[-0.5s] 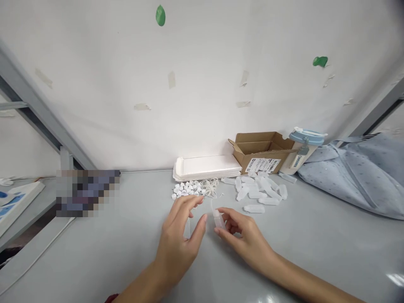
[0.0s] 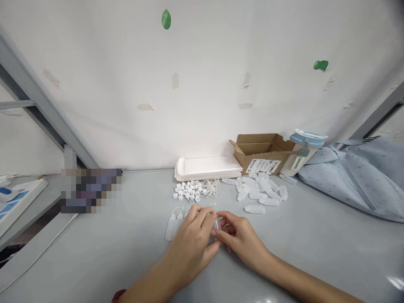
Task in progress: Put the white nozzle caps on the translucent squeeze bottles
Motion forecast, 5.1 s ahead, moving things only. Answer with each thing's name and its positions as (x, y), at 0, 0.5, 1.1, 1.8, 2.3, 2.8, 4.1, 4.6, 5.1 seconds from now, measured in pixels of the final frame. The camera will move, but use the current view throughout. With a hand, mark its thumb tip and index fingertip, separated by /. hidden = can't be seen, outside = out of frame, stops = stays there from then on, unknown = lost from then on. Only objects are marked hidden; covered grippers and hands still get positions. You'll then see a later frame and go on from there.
translucent squeeze bottle: (217, 224) (198, 226) (197, 227) (193, 226) (194, 225) stops
white nozzle cap: (213, 212) (199, 212) (197, 212) (192, 213) (191, 211) (192, 210) hidden hidden hidden
left hand: (212, 237)/(221, 223) (198, 238)/(202, 216) (180, 229)/(183, 207) (173, 247)/(178, 214) (174, 244)/(183, 206) (174, 245)/(186, 211) (176, 245)/(186, 212) (176, 244)/(186, 215) (177, 240)/(187, 215)
right hand: (213, 229)/(209, 220) (210, 246)/(205, 221) (206, 247)/(203, 226) (192, 249)/(189, 212) (194, 256)/(186, 208) (193, 251)/(186, 207) (186, 251)/(184, 211) (185, 250)/(184, 213) (184, 248)/(184, 212)

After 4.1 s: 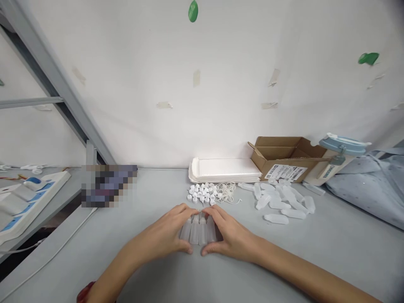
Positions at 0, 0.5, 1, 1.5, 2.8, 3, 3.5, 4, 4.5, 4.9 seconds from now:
translucent squeeze bottle: (276, 219) (276, 219) (276, 219) (276, 219) (276, 219) (276, 219) (277, 223) (269, 210) (249, 229) (249, 233)
white nozzle cap: hidden hidden hidden hidden hidden hidden (234, 185) (239, 179) (239, 223) (240, 228)
left hand: (193, 251)/(202, 217) (193, 251)/(203, 219) (194, 246)/(204, 219) (196, 244)/(202, 220) (213, 202)/(215, 201) (224, 194)/(230, 194) (233, 187)/(236, 190) (241, 182)/(239, 183) (240, 223)/(242, 227) (242, 232)/(243, 234)
right hand: (203, 260)/(200, 215) (202, 259)/(200, 217) (201, 256)/(200, 216) (201, 254)/(199, 215) (271, 216)/(266, 208) (280, 220)/(272, 213) (291, 229)/(279, 224) (271, 217)/(264, 209) (254, 240)/(245, 226) (255, 242)/(243, 229)

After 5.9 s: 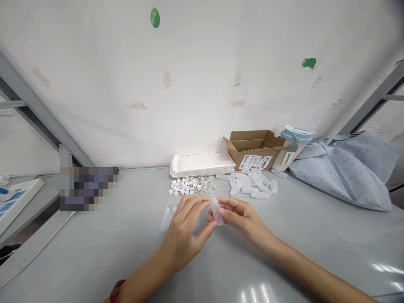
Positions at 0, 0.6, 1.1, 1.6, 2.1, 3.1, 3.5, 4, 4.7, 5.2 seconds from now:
translucent squeeze bottle: (217, 212) (211, 216) (198, 216) stops
white nozzle cap: (212, 197) (208, 204) (198, 205) (195, 205) (196, 205) (196, 205) (196, 205) (196, 205) (196, 205) hidden
left hand: (211, 219)/(214, 205) (212, 224)/(212, 205) (197, 224)/(202, 208) (195, 224)/(200, 209) (194, 226)/(200, 209) (200, 207)/(200, 201) (212, 186)/(213, 188) (211, 186)/(212, 192) (213, 183)/(216, 188) (220, 184)/(222, 186)
right hand: (220, 210)/(210, 202) (214, 214)/(204, 207) (209, 230)/(200, 211) (208, 235)/(199, 218) (208, 237)/(198, 219) (209, 235)/(200, 219) (246, 189)/(231, 187) (241, 191)/(231, 191) (236, 190)/(228, 183) (234, 193)/(226, 186)

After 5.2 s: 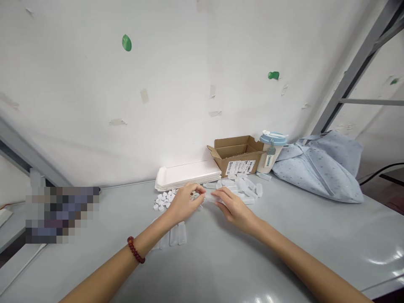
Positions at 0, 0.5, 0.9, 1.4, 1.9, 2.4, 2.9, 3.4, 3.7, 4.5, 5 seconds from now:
translucent squeeze bottle: (213, 199) (208, 207) (203, 221) (199, 221) (200, 231) (190, 231) stops
white nozzle cap: (204, 194) (201, 203) (196, 218) (196, 218) (199, 218) (190, 218) stops
left hand: (203, 194)/(206, 196) (200, 203)/(204, 206) (194, 219)/(198, 222) (196, 227)/(196, 220) (202, 237)/(202, 217) (190, 237)/(194, 222) (192, 239)/(190, 225) (191, 241)/(191, 223) (191, 242)/(191, 224) (190, 245)/(192, 223) (189, 245)/(193, 225)
right hand: (218, 202)/(210, 196) (213, 212)/(203, 204) (206, 227)/(195, 216) (199, 226)/(195, 222) (197, 221)/(191, 222) (195, 239)/(188, 220) (195, 243)/(188, 225) (195, 244)/(188, 227) (196, 244)/(188, 228) (197, 239)/(190, 227) (198, 236)/(190, 224)

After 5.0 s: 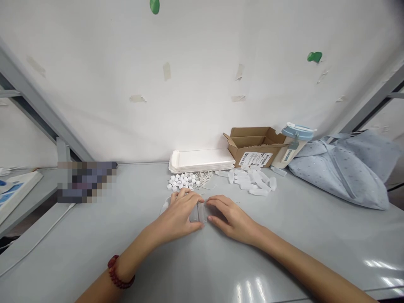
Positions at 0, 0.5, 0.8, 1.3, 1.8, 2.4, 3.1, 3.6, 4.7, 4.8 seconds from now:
translucent squeeze bottle: (231, 176) (232, 176) (233, 177) (234, 177) (232, 180) (216, 198) (219, 201) (216, 201) (211, 207) (210, 208)
white nozzle cap: hidden hidden hidden (205, 182) (197, 183) (202, 201) (207, 193) (207, 193) (209, 196) (209, 197)
left hand: (202, 224)/(206, 206) (203, 224)/(207, 205) (200, 192)/(202, 191) (205, 182)/(205, 189) (197, 183)/(197, 187) (211, 197)/(208, 199) (210, 196)/(211, 200) (211, 194)/(212, 193) (212, 218)/(212, 197) (212, 220)/(212, 199)
right hand: (211, 217)/(204, 206) (225, 194)/(220, 185) (234, 182)/(228, 178) (233, 183)/(229, 180) (235, 181)/(227, 178) (218, 201)/(210, 194) (217, 206)/(210, 191) (214, 205)/(209, 192) (216, 200)/(212, 205) (217, 201)/(212, 205)

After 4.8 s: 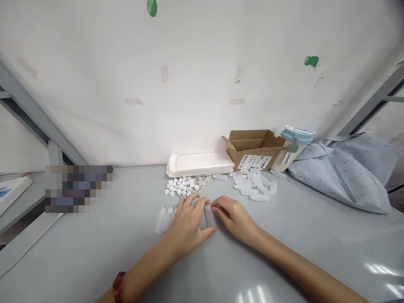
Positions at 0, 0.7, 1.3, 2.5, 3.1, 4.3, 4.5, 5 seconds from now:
left hand: (211, 227)/(211, 205) (203, 234)/(205, 204) (208, 233)/(210, 209) (202, 232)/(206, 208) (206, 233)/(207, 210) (197, 204)/(197, 195) (192, 186)/(195, 187) (210, 174)/(212, 177)
right hand: (216, 207)/(211, 212) (209, 234)/(209, 212) (209, 235)/(206, 211) (208, 236)/(207, 211) (206, 236)/(206, 212) (209, 224)/(209, 204) (220, 191)/(218, 184) (226, 182)/(218, 181)

